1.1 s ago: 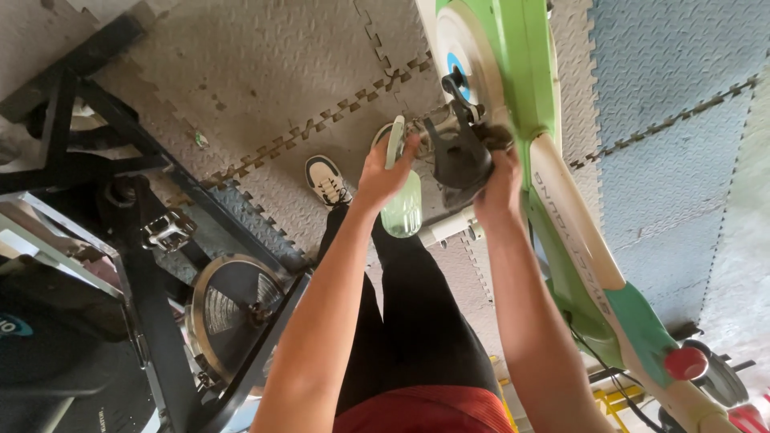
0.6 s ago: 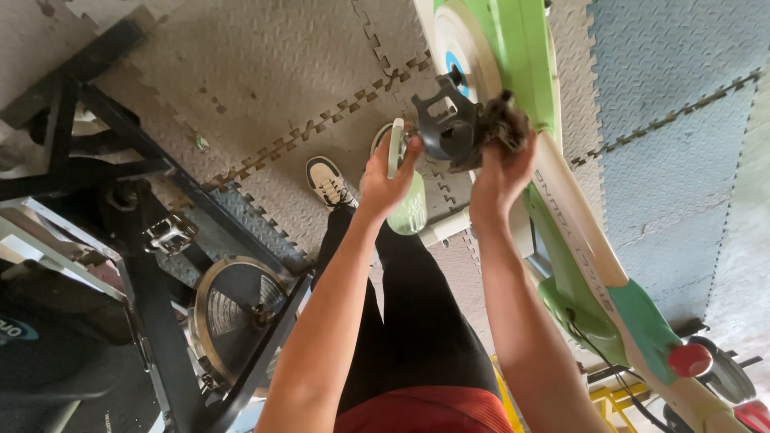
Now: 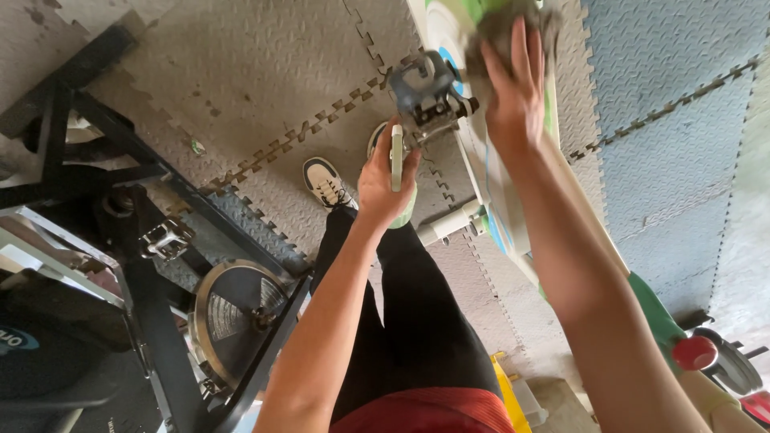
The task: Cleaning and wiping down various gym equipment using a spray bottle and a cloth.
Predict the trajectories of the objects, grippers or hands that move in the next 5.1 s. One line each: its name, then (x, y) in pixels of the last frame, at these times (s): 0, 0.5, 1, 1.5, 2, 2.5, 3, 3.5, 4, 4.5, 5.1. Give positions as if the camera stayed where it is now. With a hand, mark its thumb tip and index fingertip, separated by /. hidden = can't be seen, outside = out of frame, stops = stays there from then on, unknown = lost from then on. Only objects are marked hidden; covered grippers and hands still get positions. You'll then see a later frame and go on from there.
pale green spray bottle: (401, 190) (370, 203) (368, 230) (394, 249) (405, 260) (397, 234) (385, 189) (358, 162) (363, 140) (373, 140) (383, 170)
dark brown cloth: (511, 36) (506, 91) (499, 76) (502, 105) (479, 133) (473, 174) (420, 122) (438, 80) (427, 28) hidden hidden
left hand: (415, 152)/(392, 118) (384, 184)/(374, 158) (380, 226)/(382, 198) (419, 238)/(409, 215) (424, 248)/(420, 233) (411, 223)/(408, 213) (397, 177)/(394, 169) (411, 163)/(398, 147) (413, 152)/(399, 137) (418, 160)/(413, 141) (429, 188)/(421, 170)
right hand: (504, 76)/(483, 50) (507, 121)/(493, 91) (503, 108)/(512, 53) (485, 133)/(477, 101) (485, 157)/(483, 144) (463, 187)/(460, 170) (422, 131)/(420, 120) (429, 95)/(433, 72) (425, 43)/(424, 18) (446, 103)/(451, 83) (452, 149)/(463, 133)

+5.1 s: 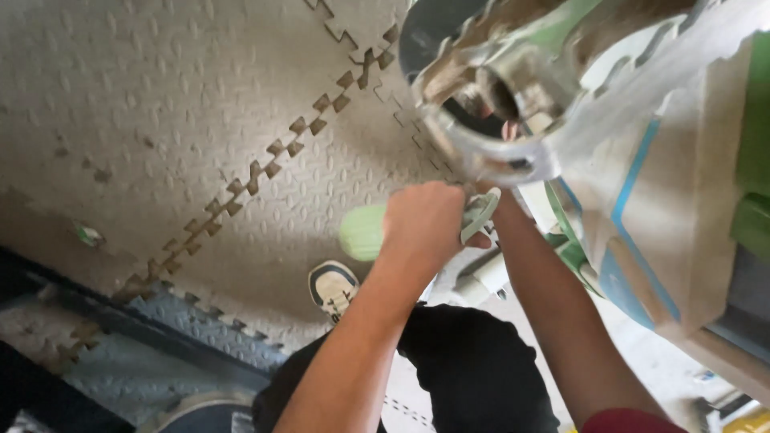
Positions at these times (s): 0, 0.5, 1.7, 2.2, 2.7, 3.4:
pale green spray bottle: (380, 230) (441, 308) (458, 327) (460, 337) (459, 339) (478, 359)
dark brown cloth: hidden (499, 180) hidden hidden hidden (582, 34)
left hand: (484, 250)/(456, 215) (481, 288)/(451, 243) (480, 308)/(460, 281) (485, 319)/(465, 288) (484, 323)/(462, 288) (506, 350)/(491, 316)
right hand: (485, 163)/(500, 134) (505, 232)/(489, 196) (528, 84)/(521, 39) (507, 50)/(489, 20) (524, 74)/(505, 31) (559, 127)/(539, 97)

